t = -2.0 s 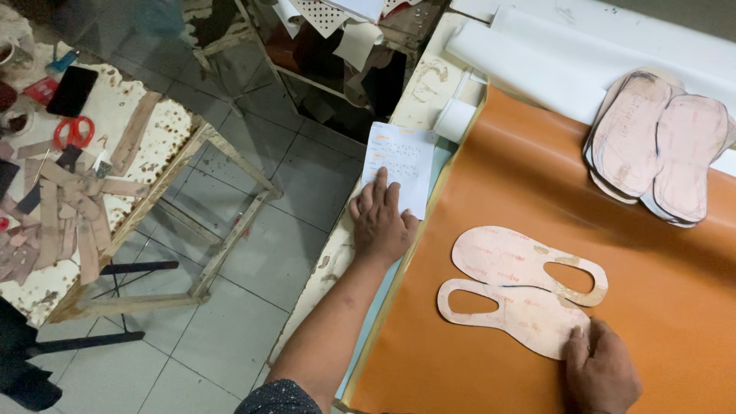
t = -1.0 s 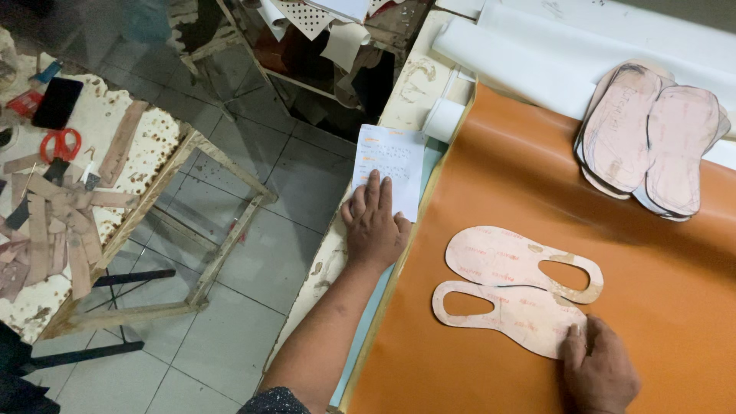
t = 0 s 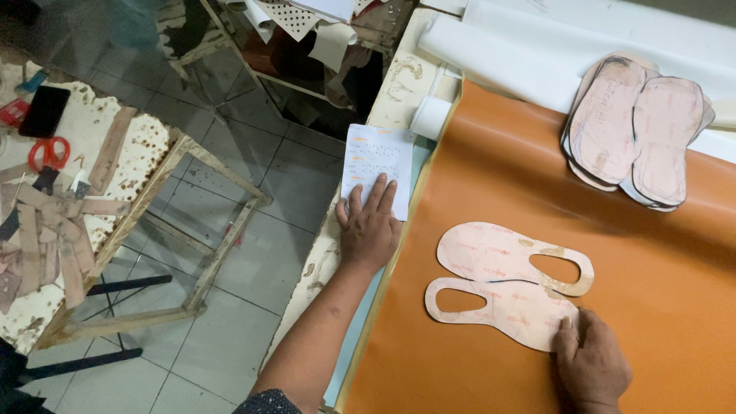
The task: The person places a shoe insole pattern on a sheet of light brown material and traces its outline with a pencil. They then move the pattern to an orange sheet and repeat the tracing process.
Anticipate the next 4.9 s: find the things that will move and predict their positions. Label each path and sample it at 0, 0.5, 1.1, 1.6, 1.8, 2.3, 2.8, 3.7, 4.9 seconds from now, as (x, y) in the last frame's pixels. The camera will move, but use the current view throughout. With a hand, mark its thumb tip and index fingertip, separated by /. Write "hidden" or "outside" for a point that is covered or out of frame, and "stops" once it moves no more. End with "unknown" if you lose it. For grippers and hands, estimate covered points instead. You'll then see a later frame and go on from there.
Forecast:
double insole pattern with oval cutouts: (507, 282) (507, 282) (507, 282) (507, 282) (507, 282) (509, 283) (550, 174) (528, 88) (528, 88)
left hand: (391, 219)/(390, 183) (393, 220)/(396, 185) (391, 218)/(389, 182) (391, 215)/(379, 181) (391, 216)/(379, 182) (391, 215)/(374, 183) (396, 215)/(378, 182) (397, 215)/(380, 182) (393, 203)/(377, 167)
right hand: (564, 324)/(583, 310) (567, 322)/(583, 314) (566, 323)/(582, 312) (567, 323)/(584, 310) (567, 322)/(583, 312) (566, 323)/(585, 312) (625, 248)/(622, 237) (640, 190)/(665, 177) (694, 227)/(694, 227)

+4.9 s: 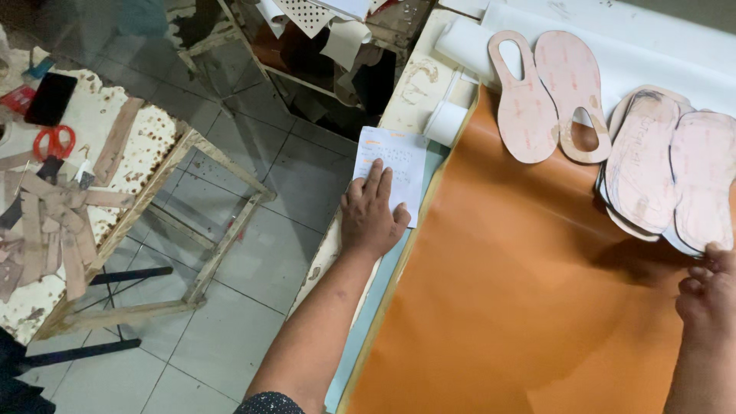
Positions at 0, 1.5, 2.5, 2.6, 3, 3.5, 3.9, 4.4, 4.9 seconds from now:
plain pink double insole pattern: (674, 169) (674, 169) (669, 160) (667, 162) outside outside stops
left hand: (401, 208)/(386, 170) (399, 207)/(389, 173) (391, 208)/(378, 173) (390, 208)/(376, 174) (385, 207)/(373, 176) (383, 204)/(373, 174) (393, 206)/(385, 177) (402, 209)/(402, 177) (408, 210)/(407, 175)
right hand: (708, 246)/(708, 246) (648, 237)/(681, 236) (686, 220)/(719, 239) (688, 227)/(717, 241) outside (668, 225)/(690, 238) (665, 225)/(701, 232) (666, 217)/(691, 210) (669, 210)/(700, 195)

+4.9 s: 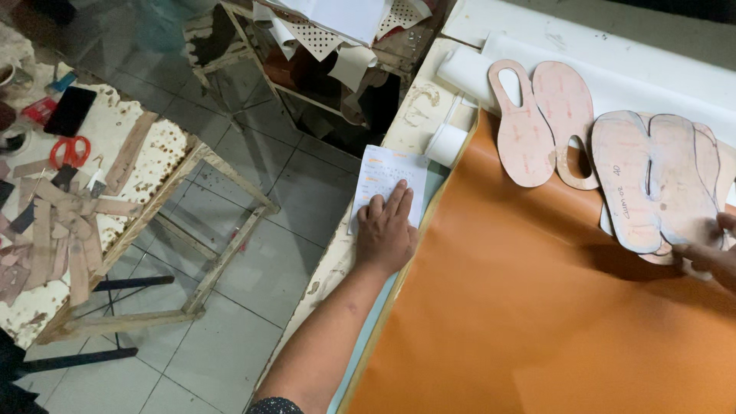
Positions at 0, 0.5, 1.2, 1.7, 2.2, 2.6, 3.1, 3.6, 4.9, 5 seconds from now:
double insole pattern labeled 40: (655, 184) (654, 184) (677, 263) (536, 365) (519, 360) (524, 378) (488, 367) (496, 362) (456, 369) (455, 369)
left hand: (408, 226)/(407, 192) (415, 225)/(411, 193) (414, 222)/(409, 195) (421, 279)/(417, 248) (360, 355)/(338, 320) (350, 359)/(329, 332) (354, 365)/(349, 335) (333, 382)/(327, 352) (371, 385)/(374, 354) (371, 384)/(375, 354)
right hand: (666, 234)/(697, 221) (672, 235)/(691, 223) (695, 344)/(708, 337) outside outside outside outside outside outside outside

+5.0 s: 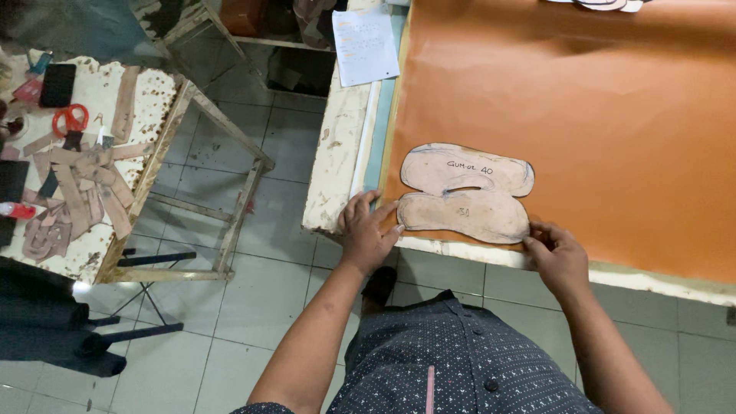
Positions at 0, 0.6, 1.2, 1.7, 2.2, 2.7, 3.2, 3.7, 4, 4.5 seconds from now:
thin yellow marking pen: hidden hidden hidden hidden hidden (465, 210) (470, 216) (457, 232) (422, 228) (424, 196)
left hand: (400, 230)/(395, 206) (398, 231)/(394, 208) (397, 230)/(395, 208) (399, 229)/(396, 208) (464, 256)/(468, 232) (483, 268)/(479, 237) (479, 268)/(481, 241) (494, 267)/(498, 257) (492, 272)/(501, 254) (486, 275)/(490, 252)
right hand: (528, 238)/(532, 227) (527, 241)/(531, 229) (527, 241)/(532, 232) (526, 242)/(531, 230) (527, 239)/(531, 232) (470, 210)/(470, 208) (471, 218)/(473, 214) (464, 243)/(459, 233) (429, 234)/(424, 231) (426, 199)/(426, 198)

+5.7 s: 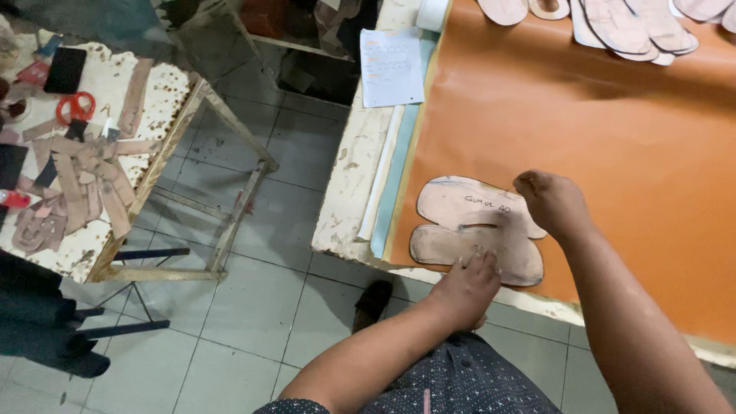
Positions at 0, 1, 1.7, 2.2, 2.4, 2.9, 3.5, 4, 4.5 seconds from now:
double insole pattern labeled 40: (480, 229) (480, 229) (480, 229) (480, 229) (480, 229) (480, 229) (480, 229) (478, 231) (620, 253)
thin yellow marking pen: (517, 186) (547, 272) (525, 264) (510, 258) (496, 241) (492, 235) (516, 241) (538, 276) (689, 302)
left hand: (478, 315)/(495, 271) (485, 289)/(485, 272) (490, 228)/(488, 257) (469, 279)/(484, 270) (461, 283)/(476, 276) (462, 280)/(480, 275) (469, 283)/(484, 269) (457, 275)/(469, 264) (510, 280)/(503, 249)
right hand: (517, 184)/(519, 183) (547, 276)/(549, 273) (450, 280)/(448, 274) (511, 259)/(511, 257) (493, 238)/(492, 238) (491, 233)/(493, 234) (519, 238)/(512, 242) (524, 278)/(524, 283) (662, 302)/(664, 304)

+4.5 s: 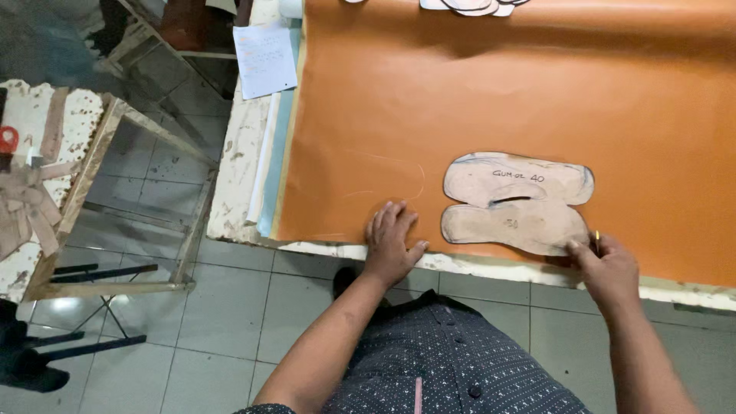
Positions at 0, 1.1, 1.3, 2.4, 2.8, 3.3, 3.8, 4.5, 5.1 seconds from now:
double insole pattern labeled 40: (516, 202) (497, 202) (496, 209) (492, 208) (492, 210) (466, 160) (501, 207) (493, 207) (490, 207)
thin yellow marking pen: (597, 240) (585, 229) (575, 243) (573, 248) (581, 246) (502, 250) (584, 252) (580, 246) (575, 251)
left hand: (423, 244)/(414, 216) (435, 256)/(427, 219) (426, 248)/(422, 217) (422, 246)/(419, 221) (424, 246)/(420, 221) (456, 237)/(453, 239) (428, 246)/(420, 218) (424, 247)/(411, 221) (423, 246)/(418, 223)
right hand: (572, 244)/(579, 247) (561, 231)/(570, 234) (550, 245)/(565, 245) (549, 246)/(560, 242) (556, 247)/(560, 242) (491, 253)/(484, 250) (563, 251)/(563, 248) (556, 244)/(562, 244) (553, 249)/(559, 247)

